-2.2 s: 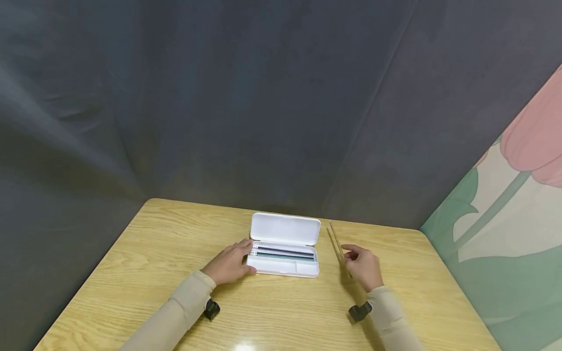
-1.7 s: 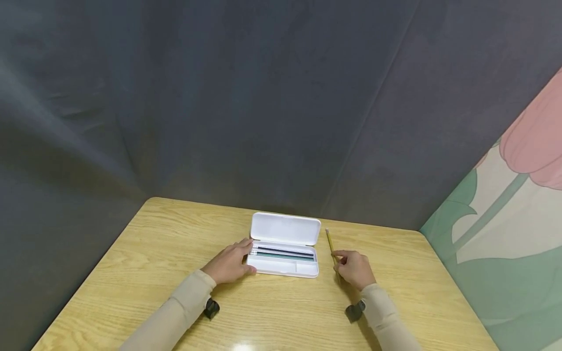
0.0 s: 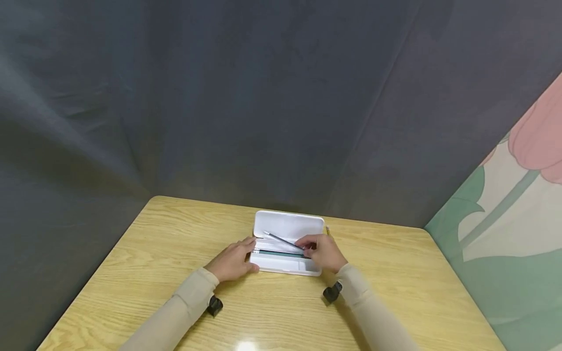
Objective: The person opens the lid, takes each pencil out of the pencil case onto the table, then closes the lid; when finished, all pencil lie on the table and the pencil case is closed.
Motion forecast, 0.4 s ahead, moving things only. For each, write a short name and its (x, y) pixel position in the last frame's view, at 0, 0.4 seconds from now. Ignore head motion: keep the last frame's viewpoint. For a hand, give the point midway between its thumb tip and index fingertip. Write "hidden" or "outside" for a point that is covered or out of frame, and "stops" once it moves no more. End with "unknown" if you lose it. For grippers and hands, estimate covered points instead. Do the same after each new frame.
dark blue pencil: (290, 244) (341, 232)
right hand: (307, 250) (343, 236)

